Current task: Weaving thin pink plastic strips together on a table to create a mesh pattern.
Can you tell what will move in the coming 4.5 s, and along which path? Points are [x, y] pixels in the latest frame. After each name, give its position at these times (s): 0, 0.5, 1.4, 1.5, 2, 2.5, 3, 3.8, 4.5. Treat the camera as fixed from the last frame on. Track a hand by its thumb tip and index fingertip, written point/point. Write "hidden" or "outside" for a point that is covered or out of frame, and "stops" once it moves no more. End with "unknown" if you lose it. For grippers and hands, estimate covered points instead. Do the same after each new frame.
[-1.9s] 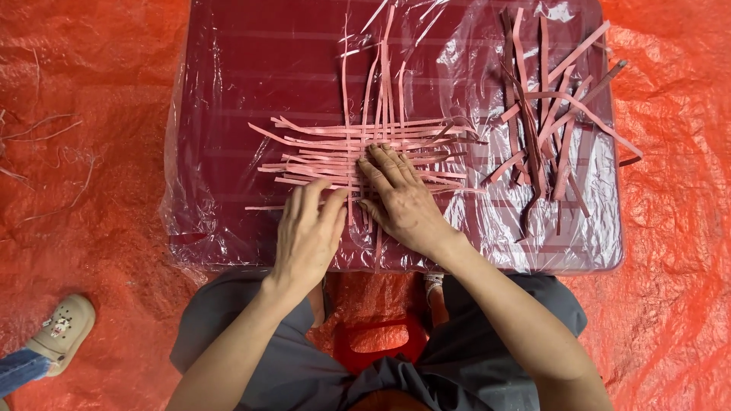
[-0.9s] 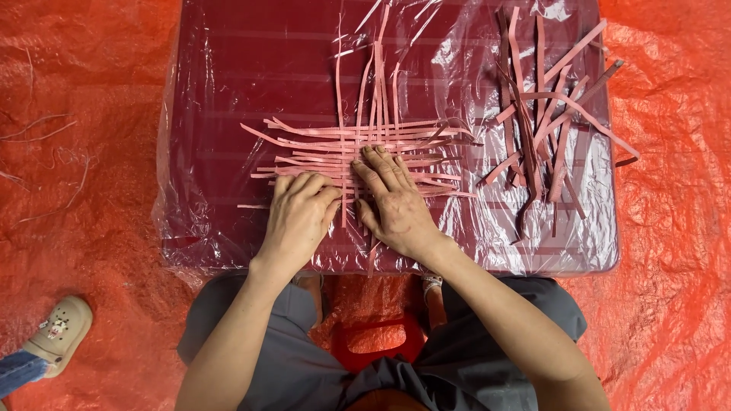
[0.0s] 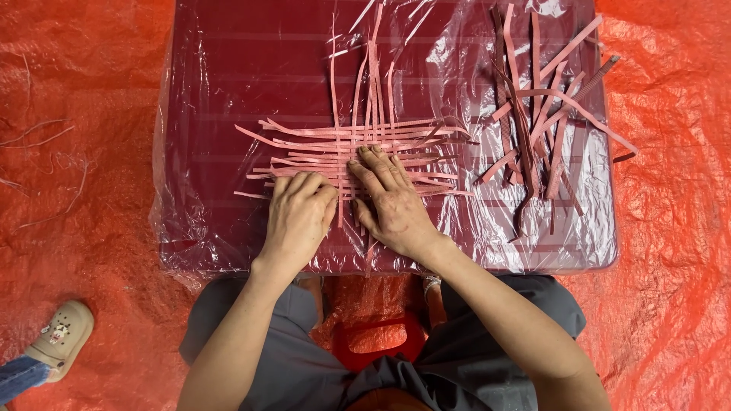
long pink plastic strip: [579, 107] [579, 107] [579, 107] [579, 107] [579, 107] [579, 107] [579, 107] [564, 103] [555, 96]
left hand: [333, 202]/[333, 199] [332, 201]/[333, 198] [333, 185]/[335, 183] [332, 184]/[335, 181] [338, 185]/[339, 175] [346, 179]/[347, 173] [588, 126]/[608, 110] [560, 90]/[576, 79] [557, 89]/[559, 80]
right hand: [356, 204]/[349, 165] [354, 202]/[350, 166] [462, 134]/[457, 129] [485, 124]/[481, 119] [587, 102]/[586, 98] [715, 134]/[711, 128] outside outside outside

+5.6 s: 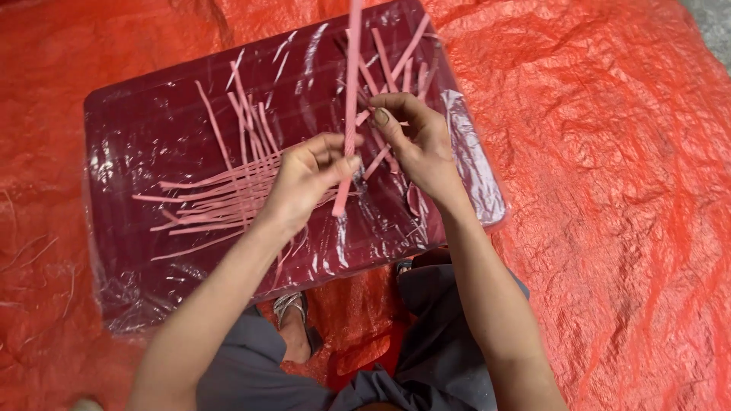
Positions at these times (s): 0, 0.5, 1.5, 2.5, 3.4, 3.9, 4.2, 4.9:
long pink plastic strip: [352, 86] [365, 137] [390, 242] [304, 314] [313, 305] [309, 317] [308, 314] [310, 299]
left hand: [364, 159]/[361, 141] [321, 246]/[325, 239] [334, 338]/[339, 304] [217, 251]/[227, 241] [248, 252]/[249, 247] [246, 251]/[246, 245] [247, 250]/[249, 244] [245, 244]/[246, 244]
right hand: [373, 108]/[367, 97] [351, 103]/[343, 118] [345, 149]/[320, 132] [228, 261]/[235, 258] [253, 248]/[256, 246] [259, 244]/[259, 243] [253, 242]/[255, 242] [251, 241]/[251, 240]

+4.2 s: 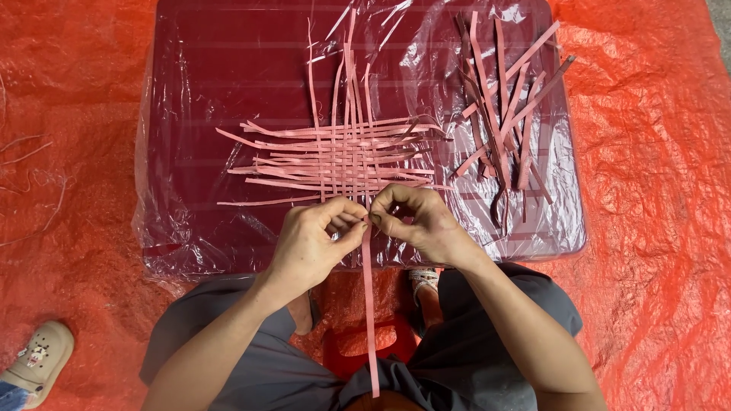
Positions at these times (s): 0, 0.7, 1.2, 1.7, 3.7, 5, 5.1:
long pink plastic strip: [369, 299] [372, 284] [382, 272] [371, 300] [559, 226] [402, 265] [396, 274]
left hand: [363, 226]/[366, 220] [362, 220]/[364, 219] [360, 216]/[366, 211] [361, 212]/[367, 206] [159, 247]/[136, 233] [294, 197]/[288, 185] [309, 200]/[303, 192]
right hand: [373, 219]/[373, 220] [363, 217]/[363, 215] [374, 208]/[372, 208] [374, 210]/[375, 211] [593, 103]/[587, 104] [355, 243]/[333, 220] [350, 236]/[331, 226]

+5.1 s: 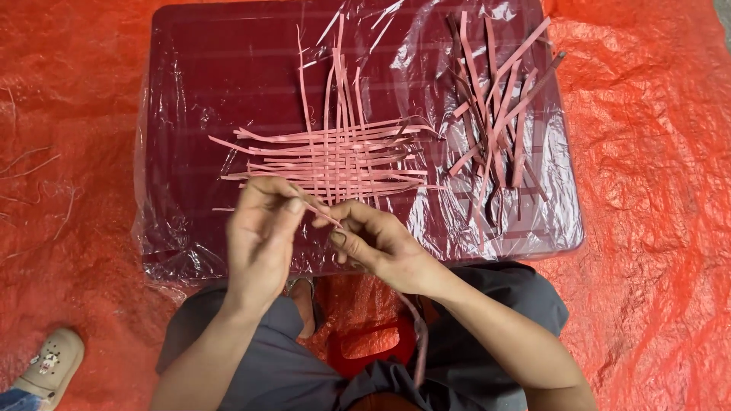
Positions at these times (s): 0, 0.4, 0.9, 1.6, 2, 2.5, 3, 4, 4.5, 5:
long pink plastic strip: [383, 272] [379, 284] [378, 285] [368, 278] [364, 275] [341, 224] [300, 228] [240, 221] [250, 218] [243, 225]
left hand: [294, 201]/[288, 192] [330, 221]/[335, 215] [320, 217]/[332, 208] [310, 208]/[323, 222] [318, 208]/[326, 227] [300, 205]/[322, 203] [245, 177]/[265, 184] [222, 177]/[237, 181] [229, 170]/[244, 175] [217, 169]/[231, 173]
right hand: [337, 235]/[319, 226] [325, 263]/[325, 281] [318, 261]/[324, 287] [317, 256]/[320, 275] [319, 264]/[318, 269] [341, 232]/[323, 246] [332, 253]/[313, 264] [313, 326]/[276, 341] [308, 357]/[293, 347] [304, 365]/[302, 356]

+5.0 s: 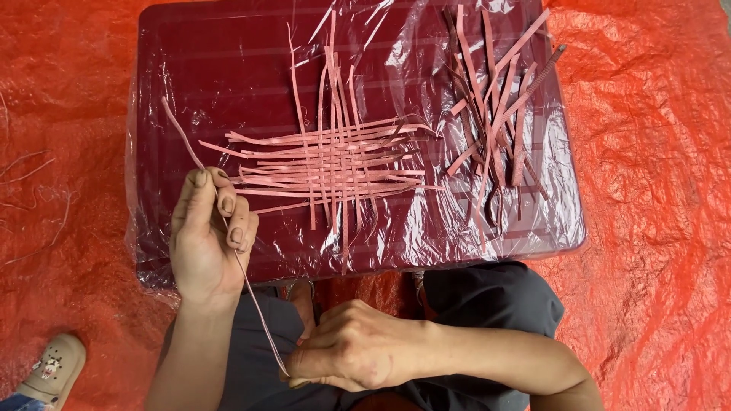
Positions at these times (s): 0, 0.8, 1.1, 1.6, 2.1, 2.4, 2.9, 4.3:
long pink plastic strip: [231, 237] [173, 206] [173, 140] [267, 138] [149, 168] [239, 145] [373, 153] [416, 211]
left hand: [203, 179]/[217, 183] [148, 180]/[179, 175] [284, 225]/[297, 220] [291, 230]/[303, 242] [238, 233]/[255, 228] [283, 236]/[294, 243] [348, 252]/[345, 269] [355, 274]/[356, 267]
right hand: [296, 382]/[295, 372] [306, 331]/[282, 318] [326, 269]/[298, 271] [327, 269]/[312, 271] [363, 217]/[349, 219] [409, 181]/[387, 180] [372, 201]/[363, 214] [458, 157]/[443, 163]

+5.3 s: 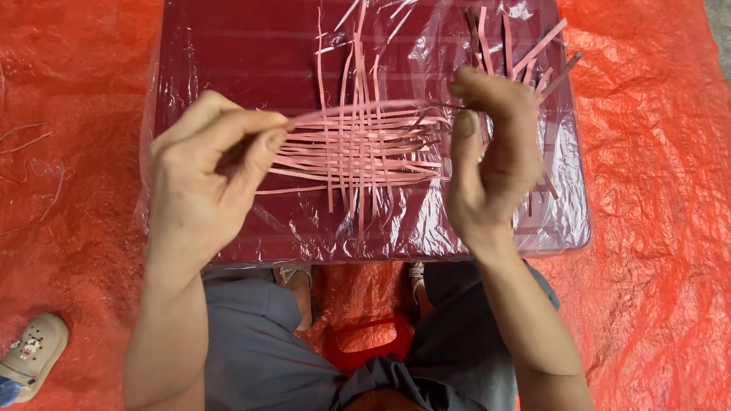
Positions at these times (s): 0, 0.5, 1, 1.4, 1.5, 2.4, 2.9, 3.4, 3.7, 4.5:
long pink plastic strip: [371, 105] [281, 37] [361, 30] [377, 30] [369, 27] [345, 52] [353, 51] [343, 55] [346, 65] [348, 69]
left hand: [283, 137]/[286, 125] [239, 99]/[246, 85] [292, 98]/[300, 87] [308, 94]/[316, 86] [306, 95]/[317, 88] [319, 106]/[320, 97] [337, 101]/[341, 86] [317, 120]/[316, 114] [319, 122]/[320, 113] [316, 125]/[323, 111]
right hand: [454, 118]/[449, 89] [347, 154]/[347, 114] [320, 181]/[316, 136] [322, 180]/[318, 137] [322, 180]/[319, 137] [330, 172]/[326, 136] [349, 187]/[339, 172] [350, 202]/[334, 189] stops

